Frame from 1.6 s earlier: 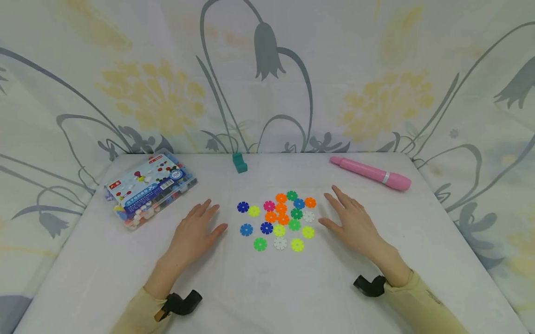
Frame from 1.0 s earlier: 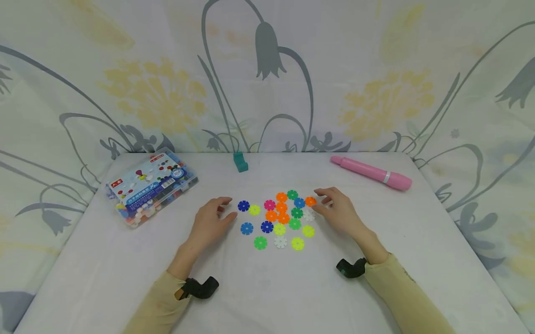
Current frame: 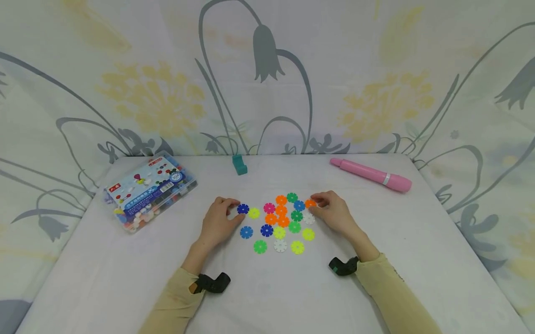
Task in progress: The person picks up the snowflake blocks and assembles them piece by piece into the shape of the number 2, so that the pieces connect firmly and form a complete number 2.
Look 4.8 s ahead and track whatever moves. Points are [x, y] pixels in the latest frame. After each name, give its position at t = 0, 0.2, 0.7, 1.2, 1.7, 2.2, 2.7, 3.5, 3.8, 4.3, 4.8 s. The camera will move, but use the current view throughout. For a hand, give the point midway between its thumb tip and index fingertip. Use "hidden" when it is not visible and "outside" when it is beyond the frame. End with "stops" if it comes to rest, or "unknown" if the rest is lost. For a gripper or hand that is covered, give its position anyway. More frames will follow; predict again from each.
dark blue snowflake block: [242, 210] [242, 209] [242, 210] [245, 207] [252, 204] [262, 203] [265, 203] [265, 204] stops
orange snowflake block: [310, 204] [310, 204] [311, 205] [313, 204] [305, 200] [286, 200] [279, 207] stops
left hand: [245, 209] [245, 209] [244, 210] [247, 207] [254, 204] [263, 203] [267, 205] [268, 206] stops
right hand: [313, 203] [312, 204] [313, 205] [315, 205] [309, 199] [291, 201] [284, 208] stops

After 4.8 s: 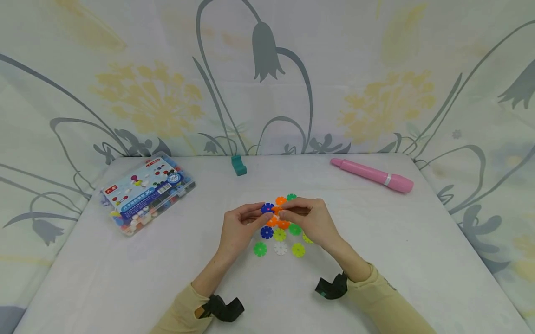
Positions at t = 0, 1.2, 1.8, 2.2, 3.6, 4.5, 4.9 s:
dark blue snowflake block: [267, 209] [262, 210] [258, 208] [257, 208] [262, 212] stops
white snowflake block: [309, 220] [309, 220] [309, 220] [309, 220] [289, 206] [285, 207] [284, 207]
right hand: [281, 212] [287, 205] [312, 198] [311, 212] [290, 205] stops

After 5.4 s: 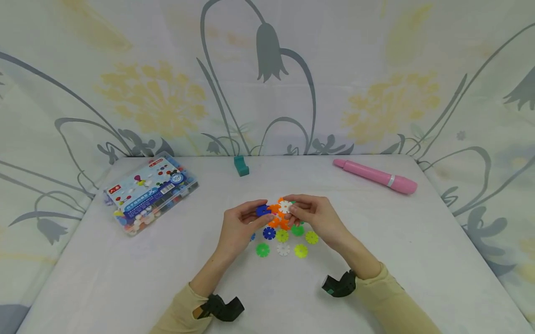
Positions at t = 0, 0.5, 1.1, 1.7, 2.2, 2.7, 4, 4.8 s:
dark blue snowflake block: [262, 212] [263, 212] [264, 213] [265, 214] [263, 213] [261, 219] [245, 216] [245, 216]
orange snowflake block: [273, 209] [274, 209] [275, 210] [276, 210] [273, 210] [271, 214] [255, 212] [255, 211]
white snowflake block: [285, 207] [286, 207] [287, 208] [287, 209] [283, 206] [279, 210] [266, 208] [265, 208]
right hand: [288, 204] [289, 205] [290, 205] [290, 205] [286, 205] [284, 209] [309, 215] [311, 236]

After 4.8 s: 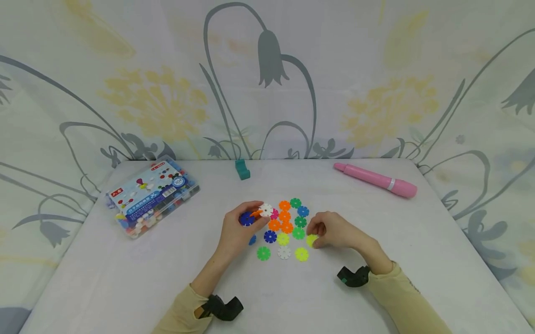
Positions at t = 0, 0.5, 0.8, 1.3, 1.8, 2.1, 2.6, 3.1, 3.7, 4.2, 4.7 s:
yellow snowflake block: [312, 240] [301, 224] [289, 214] [284, 216] stops
right hand: [312, 239] [303, 226] [291, 215] [287, 221] stops

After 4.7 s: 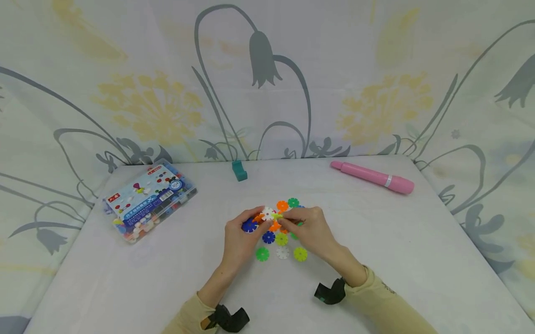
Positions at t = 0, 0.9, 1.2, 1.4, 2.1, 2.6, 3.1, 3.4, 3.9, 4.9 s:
light green snowflake block: [294, 237] [294, 237] [294, 237] [294, 237] [297, 233] [299, 232] [287, 212] stops
right hand: [281, 222] [282, 220] [294, 212] [300, 217] [297, 233] [299, 233] [290, 209] [289, 212] stops

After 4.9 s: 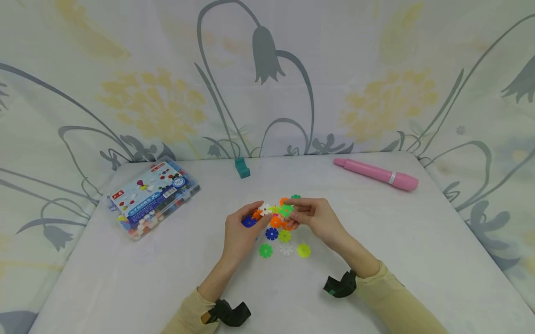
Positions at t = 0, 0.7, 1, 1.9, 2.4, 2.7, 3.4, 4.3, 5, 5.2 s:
dark blue snowflake block: [249, 221] [249, 221] [250, 222] [247, 220] [250, 224] [261, 244] [261, 251] [256, 247] stops
orange snowflake block: [257, 214] [256, 216] [258, 215] [254, 215] [257, 220] [258, 226] [260, 239] hidden hidden hidden
white snowflake block: [266, 209] [266, 209] [267, 209] [262, 208] [263, 210] [263, 220] [260, 227] [252, 221] stops
yellow snowflake block: [276, 210] [276, 210] [277, 210] [272, 208] [273, 208] [273, 216] [269, 221] [260, 215] stops
light green snowflake block: [287, 211] [287, 211] [287, 212] [282, 209] [282, 207] [281, 212] [277, 215] [267, 209] stops
left hand: [269, 208] [270, 208] [271, 209] [268, 206] [269, 209] [276, 213] [278, 215] [269, 210] stops
right hand: [289, 208] [289, 209] [290, 210] [286, 207] [288, 206] [287, 208] [285, 211] [301, 238] [303, 247] [303, 247]

